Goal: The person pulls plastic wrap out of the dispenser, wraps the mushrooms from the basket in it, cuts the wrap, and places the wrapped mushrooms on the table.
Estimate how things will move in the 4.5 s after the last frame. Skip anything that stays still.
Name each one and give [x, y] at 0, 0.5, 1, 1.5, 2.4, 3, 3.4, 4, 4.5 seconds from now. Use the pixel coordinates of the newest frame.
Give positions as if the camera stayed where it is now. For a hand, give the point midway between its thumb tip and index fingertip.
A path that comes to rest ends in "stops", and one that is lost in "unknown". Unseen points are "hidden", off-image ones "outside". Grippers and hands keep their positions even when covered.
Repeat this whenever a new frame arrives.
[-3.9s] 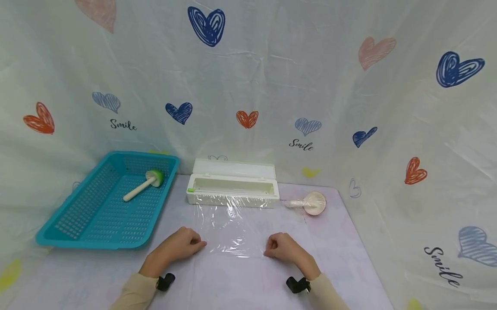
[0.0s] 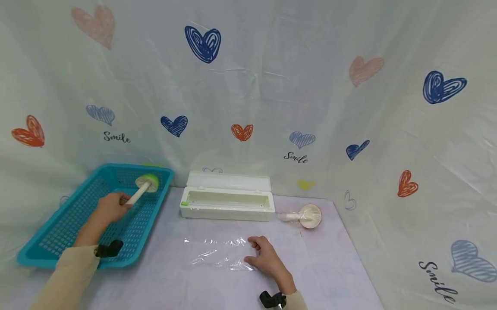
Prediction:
green-capped toy mushroom: hidden [170, 195] [217, 227] [234, 240] [234, 245] [234, 247] [235, 247] [234, 245] [231, 246]
clear plastic wrap sheet: [221, 248] [220, 249] [222, 249] [224, 249] [232, 249] [233, 245] [227, 241] [225, 240] [220, 244]
right hand: [244, 254] [243, 253] [244, 252] [245, 251] [264, 274] [263, 245] [244, 229] [235, 236] [235, 237]

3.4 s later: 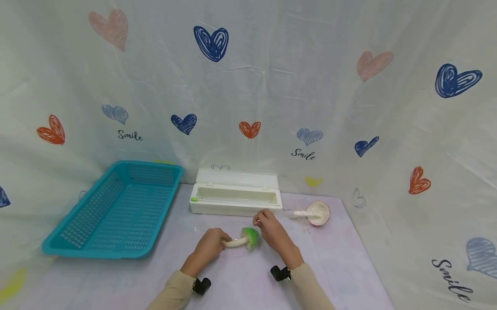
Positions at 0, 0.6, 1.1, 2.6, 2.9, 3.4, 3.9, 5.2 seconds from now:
green-capped toy mushroom: [242, 241] [240, 239] [237, 239] [239, 239] [239, 236] [239, 228] [240, 217] [237, 207]
clear plastic wrap sheet: [235, 236] [233, 236] [228, 239] [234, 235] [235, 234] [237, 226] [236, 217] [235, 207]
left hand: [224, 247] [225, 243] [200, 261] [215, 234] [223, 242] [219, 234] [222, 224] [219, 212]
right hand: [252, 225] [243, 232] [243, 233] [242, 233] [244, 228] [250, 235] [246, 220] [245, 209]

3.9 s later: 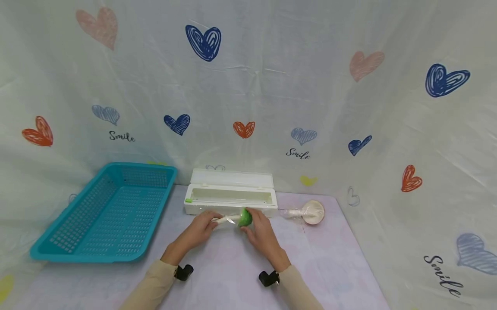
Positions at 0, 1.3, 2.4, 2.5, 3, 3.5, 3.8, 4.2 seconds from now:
green-capped toy mushroom: [235, 218] [231, 207] [235, 202] [236, 204] [236, 226] [232, 237] [230, 233] [229, 231]
clear plastic wrap sheet: [231, 218] [230, 207] [232, 202] [232, 204] [230, 226] [228, 233] stops
left hand: [217, 225] [214, 213] [216, 206] [216, 211] [216, 233] [213, 244] [209, 239] [200, 223]
right hand: [241, 220] [240, 209] [244, 204] [245, 208] [245, 229] [239, 240] [236, 235] [235, 231]

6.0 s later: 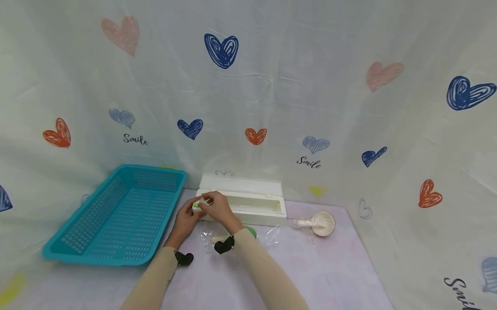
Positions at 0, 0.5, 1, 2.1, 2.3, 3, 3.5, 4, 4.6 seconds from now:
right hand: [196, 201] [194, 207] [198, 207] [209, 210] [208, 211] [215, 212] [219, 212] [229, 213] [242, 214]

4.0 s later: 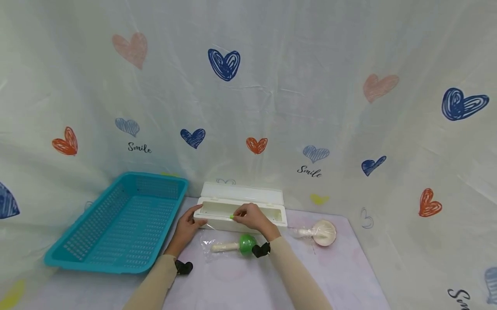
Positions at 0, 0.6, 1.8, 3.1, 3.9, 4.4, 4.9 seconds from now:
right hand: [230, 220] [243, 221] [254, 223] [264, 224] [248, 223] [262, 223] [273, 224]

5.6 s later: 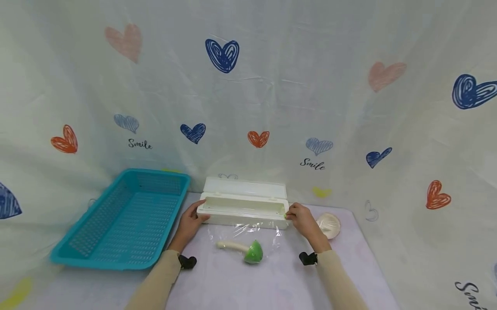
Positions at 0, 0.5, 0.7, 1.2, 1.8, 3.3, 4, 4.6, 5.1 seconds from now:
green-capped toy mushroom: [243, 250] [243, 250] [243, 250] [253, 259] [250, 269] [249, 282] [249, 275] [247, 267] [247, 267]
clear plastic wrap sheet: [243, 239] [243, 239] [243, 239] [245, 244] [246, 251] [245, 267] [241, 263] [240, 258] [241, 258]
left hand: [202, 208] [198, 213] [204, 231] [227, 259] [227, 272] [228, 281] [224, 275] [222, 268] [221, 267]
right hand: [283, 218] [278, 220] [270, 239] [250, 265] [249, 268] [252, 268] [261, 260] [259, 255] [260, 255]

